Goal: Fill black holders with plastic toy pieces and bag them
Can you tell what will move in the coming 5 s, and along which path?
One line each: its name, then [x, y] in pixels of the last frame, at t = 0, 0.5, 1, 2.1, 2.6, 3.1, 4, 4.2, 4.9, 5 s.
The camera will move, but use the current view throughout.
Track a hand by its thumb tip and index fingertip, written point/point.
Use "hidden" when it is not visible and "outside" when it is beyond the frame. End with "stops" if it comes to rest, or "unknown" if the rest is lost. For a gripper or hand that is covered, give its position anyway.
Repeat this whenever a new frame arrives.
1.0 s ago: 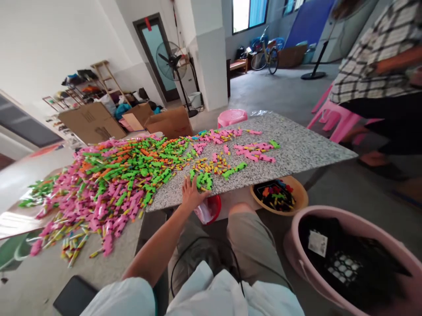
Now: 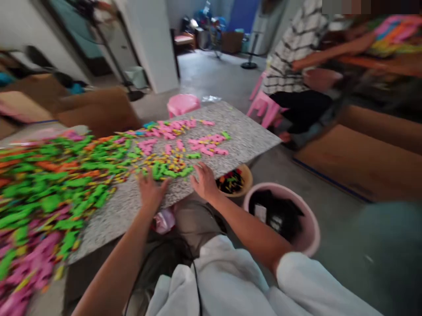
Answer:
black plastic grid holder: [261, 211] [264, 211] [251, 192] [146, 210] [130, 223] [140, 217] [144, 212] [141, 212] stops
green plastic toy piece: hidden hidden hidden [149, 178] [116, 217] [129, 186] [116, 193] stops
left hand: [168, 180]/[149, 170] [167, 195]/[160, 188] [159, 213]/[158, 202] [136, 212]/[126, 212] [112, 216]/[120, 216] [122, 222]/[119, 217] [137, 222]/[133, 212] [135, 223]/[131, 213] stops
right hand: [194, 177]/[195, 167] [269, 222]/[272, 226] [254, 207]/[256, 206] [155, 181]/[158, 179] [128, 225]/[134, 222] [129, 201]/[134, 202] [134, 185]/[134, 185] [139, 173]/[133, 172] [139, 170]/[140, 169] [132, 177]/[135, 175]

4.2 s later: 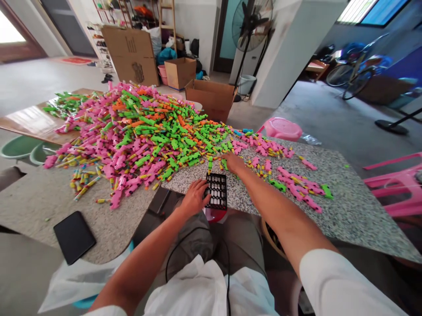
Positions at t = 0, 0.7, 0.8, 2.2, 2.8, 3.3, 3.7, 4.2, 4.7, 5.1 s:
green plastic toy piece: hidden hidden hidden [239, 175] [222, 191] [209, 198] [218, 201] [222, 207] [224, 215] [217, 190]
small yellow toy cap: hidden hidden hidden hidden hidden [230, 166] [220, 197] [222, 202] [223, 210] [223, 196]
left hand: [210, 195]/[210, 185] [209, 195]/[210, 185] [209, 195]/[210, 185] [209, 192]/[209, 182] [222, 191]/[223, 185] [209, 197]/[210, 188] [215, 201]/[216, 187] [217, 207]/[219, 191] [217, 212]/[220, 200] [204, 196]/[202, 182]
right hand: [229, 161]/[223, 157] [231, 159]/[230, 158] [227, 161]/[227, 161] [244, 175]/[239, 169] [225, 192]/[220, 190] [229, 170]/[232, 172] [224, 203]/[219, 195] [227, 205]/[219, 198] [227, 215]/[219, 209] [225, 199]/[221, 195]

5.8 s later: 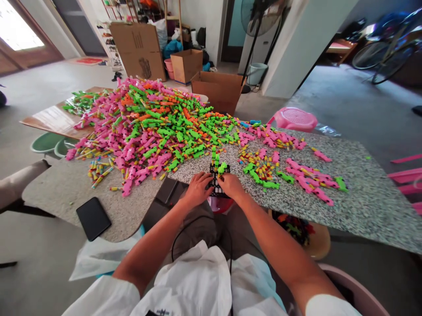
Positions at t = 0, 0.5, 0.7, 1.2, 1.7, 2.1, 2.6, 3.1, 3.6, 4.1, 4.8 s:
green plastic toy piece: hidden hidden hidden [254, 181] [252, 178] [260, 179] [247, 190] [242, 196] [235, 203] [230, 211] [218, 191]
small yellow toy cap: hidden hidden hidden hidden [261, 168] [271, 183] [252, 192] [248, 198] [240, 205] [237, 214] [229, 200]
left hand: [213, 188]/[214, 178] [213, 187]/[215, 177] [212, 186]/[214, 177] [233, 189]/[238, 183] [245, 171]/[241, 169] [253, 182]/[259, 174] [247, 194]/[255, 190] [243, 201]/[249, 197] [236, 207]/[238, 205] [231, 215]/[234, 213] [217, 199]/[213, 183]
right hand: [219, 177]/[220, 179] [241, 171]/[238, 168] [253, 171]/[251, 167] [245, 159]/[247, 159] [260, 172]/[259, 171] [274, 186]/[267, 181] [256, 197]/[251, 189] [254, 202]/[246, 194] [243, 208]/[237, 204] [239, 216]/[232, 213] [229, 204]/[228, 203]

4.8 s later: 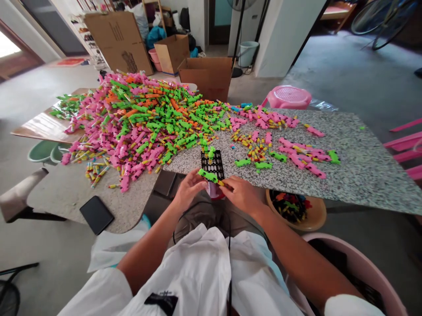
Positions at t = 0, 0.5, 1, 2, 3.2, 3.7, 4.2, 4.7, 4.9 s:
green plastic toy piece: [208, 176] [201, 173] [228, 158] [211, 157] stops
green plastic toy piece: [243, 162] [243, 162] [243, 162] [242, 162] [212, 175] [217, 176] [216, 179] [216, 183] [217, 189]
small yellow toy cap: [221, 183] [213, 184] [222, 169] hidden hidden hidden hidden hidden hidden
small yellow toy cap: hidden hidden hidden hidden hidden [225, 175] [223, 179] [224, 181] [223, 188]
left hand: [208, 183]/[204, 169] [210, 181]/[213, 178] [205, 178]/[203, 171] [203, 174]/[204, 166] [213, 179]/[218, 168] [224, 178]/[222, 171] [222, 181]/[221, 175] [221, 185]/[218, 183] [222, 194]/[221, 184]
right hand: [221, 187]/[221, 186] [214, 187]/[210, 181] [218, 172]/[219, 174] [242, 165]/[242, 158] [250, 147]/[253, 147] [227, 179]/[225, 174] [227, 183]/[222, 178] [225, 186]/[223, 182] [225, 189]/[224, 189]

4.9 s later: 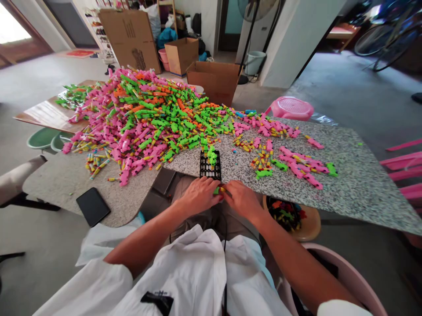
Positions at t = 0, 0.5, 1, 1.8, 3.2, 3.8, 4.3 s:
green plastic toy piece: [217, 190] [233, 167] [221, 166] [218, 165] [215, 173] stops
pink plastic toy piece: hidden hidden hidden hidden [298, 162] [229, 143] [222, 142]
small yellow toy cap: [222, 190] [225, 175] hidden hidden hidden hidden hidden
left hand: [221, 196]/[221, 186] [202, 177]/[202, 169] [205, 178]/[206, 168] [202, 179]/[206, 167] [198, 177]/[206, 169] stops
right hand: [224, 191]/[223, 191] [222, 176]/[223, 177] [215, 174]/[218, 174] [216, 174]/[215, 178] [302, 164]/[304, 163] [218, 154]/[217, 156] [216, 154]/[216, 155]

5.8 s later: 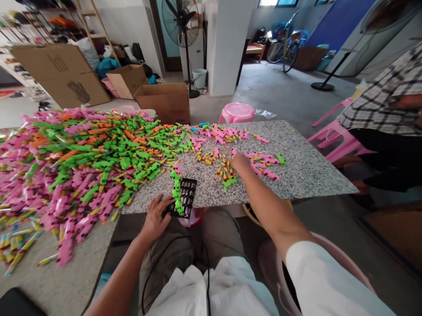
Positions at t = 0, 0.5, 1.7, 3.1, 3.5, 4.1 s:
pink plastic toy piece: hidden [206, 160] [182, 176] [180, 173] stops
pink plastic toy piece: hidden hidden hidden [267, 167] [269, 163] [193, 181]

